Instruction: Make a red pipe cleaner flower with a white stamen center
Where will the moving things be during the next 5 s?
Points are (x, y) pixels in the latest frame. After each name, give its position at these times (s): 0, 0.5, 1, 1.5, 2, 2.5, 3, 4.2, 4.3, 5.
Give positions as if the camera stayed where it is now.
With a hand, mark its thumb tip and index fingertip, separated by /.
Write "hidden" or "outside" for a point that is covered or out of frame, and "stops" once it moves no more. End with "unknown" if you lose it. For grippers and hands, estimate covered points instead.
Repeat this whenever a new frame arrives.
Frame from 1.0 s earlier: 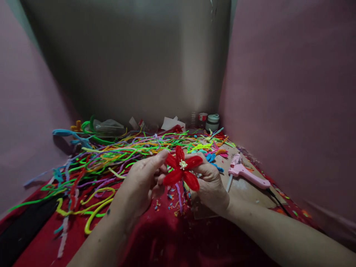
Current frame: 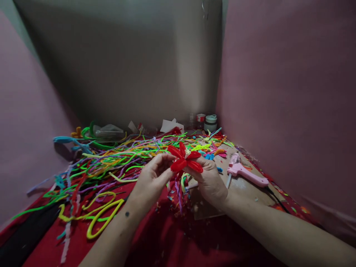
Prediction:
red pipe cleaner flower with white stamens: (184, 159) (178, 172) (175, 182) (183, 163) (184, 158) (180, 157) (183, 158) (184, 158) (184, 159) (180, 165)
left hand: (179, 167)/(177, 160) (157, 153)/(158, 167) (167, 164)/(162, 175) (174, 167)/(174, 167) (180, 175)/(182, 174) (182, 166)/(182, 171) (180, 168)/(178, 181) (186, 169)/(181, 178) (184, 171)/(180, 180) (177, 178)/(174, 186)
right hand: (183, 165)/(179, 161) (177, 182)/(174, 183) (172, 191)/(167, 189) (181, 168)/(178, 167) (182, 163)/(180, 163) (178, 166)/(176, 162) (183, 164)/(181, 169) (186, 166)/(179, 167) (187, 164)/(178, 168) (182, 174)/(180, 166)

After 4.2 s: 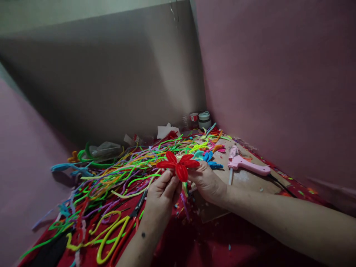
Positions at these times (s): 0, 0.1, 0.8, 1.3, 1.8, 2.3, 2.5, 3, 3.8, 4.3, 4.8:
red pipe cleaner flower with white stamens: (179, 164) (178, 165) (176, 171) (177, 171) (179, 164) (177, 170) (176, 169) (176, 167) (180, 158) (178, 161) (176, 160)
left hand: (183, 175)/(180, 184) (181, 177)/(179, 187) (176, 185)/(175, 194) (178, 183)/(178, 193) (174, 177)/(173, 172) (162, 170)/(164, 186) (158, 167)/(163, 184) (181, 186)/(182, 193) (180, 178)/(178, 168) (176, 180)/(182, 175) (178, 174)/(178, 171)
right hand: (180, 172)/(174, 175) (181, 171)/(174, 176) (177, 182)/(175, 174) (179, 182)/(172, 170) (177, 173)/(174, 169) (176, 180)/(175, 176) (175, 180)/(177, 177) (176, 176)/(174, 163) (179, 163)/(176, 163) (176, 167)/(172, 163) (175, 170)/(169, 168)

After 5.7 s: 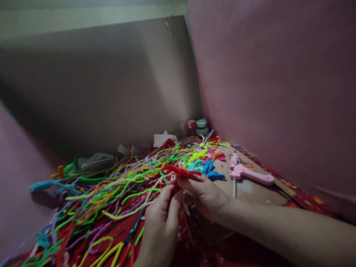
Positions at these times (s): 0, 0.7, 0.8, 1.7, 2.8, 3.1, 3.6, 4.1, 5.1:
red pipe cleaner flower with white stamens: (181, 174) (175, 173) (175, 173) (180, 174) (184, 173) (184, 174) (177, 206) (178, 212) (179, 183)
left hand: (183, 194)/(184, 192) (174, 191)/(177, 188) (177, 187)/(176, 186) (180, 194)/(184, 192) (175, 190)/(176, 182) (170, 192)/(175, 195) (146, 198)/(152, 225) (156, 197)/(160, 216) (177, 213)/(180, 218)
right hand: (179, 182)/(175, 182) (175, 185)/(173, 192) (176, 185)/(173, 191) (178, 186)/(181, 196) (182, 184)/(181, 184) (182, 184)/(178, 186) (180, 215)/(173, 220) (177, 227)/(167, 216) (179, 196)/(175, 197)

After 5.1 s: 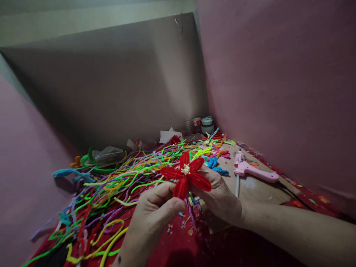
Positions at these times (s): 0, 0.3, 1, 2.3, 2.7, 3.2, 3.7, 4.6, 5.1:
red pipe cleaner flower with white stamens: (185, 173) (191, 158) (187, 166) (185, 165) (185, 165) (186, 166) (186, 167) (185, 165) (189, 165)
left hand: (183, 198)/(185, 203) (181, 183)/(178, 181) (186, 186)/(191, 183) (185, 181)/(187, 190) (191, 185)/(191, 176) (184, 184)/(187, 178) (183, 188)/(186, 190) (187, 180)/(188, 191) (187, 187)/(185, 176)
right hand: (186, 184)/(182, 185) (191, 165)/(191, 174) (186, 173)/(184, 175) (185, 176)/(183, 181) (185, 177)/(181, 177) (186, 175)/(184, 181) (184, 178)/(179, 177) (185, 176)/(176, 178) (188, 175)/(181, 177)

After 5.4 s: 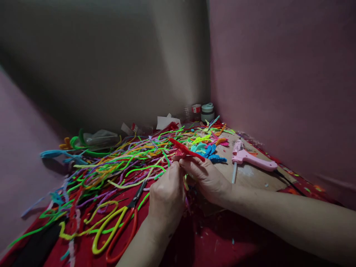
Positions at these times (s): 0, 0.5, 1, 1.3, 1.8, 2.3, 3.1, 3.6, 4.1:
red pipe cleaner flower with white stamens: (185, 151) (182, 151) (184, 150) (184, 154) (182, 158) (184, 150) (180, 150) stops
left hand: (181, 173)/(184, 171) (182, 167)/(183, 165) (182, 165)/(184, 166) (182, 169)/(184, 179) (182, 171)/(179, 186) (182, 172)/(187, 170) (181, 162)/(183, 173) (183, 169)/(185, 176) (189, 171)/(188, 178)
right hand: (182, 163)/(174, 161) (181, 163)/(171, 161) (183, 158)/(169, 164) (183, 166)/(177, 169) (181, 170)/(178, 168) (183, 160)/(175, 161) (180, 161)/(176, 164) (181, 164)/(185, 171) (181, 162)/(176, 162)

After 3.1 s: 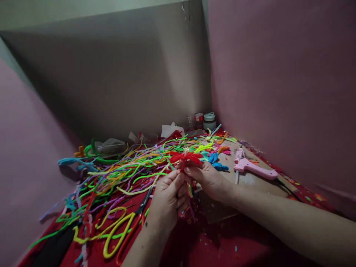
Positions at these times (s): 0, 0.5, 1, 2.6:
left hand: (186, 171)/(188, 181) (188, 177)/(190, 183) (194, 179)/(192, 186) (192, 175)/(191, 171)
right hand: (185, 169)/(182, 172) (186, 172)/(190, 179) (186, 170)/(181, 170) (185, 171)/(180, 168)

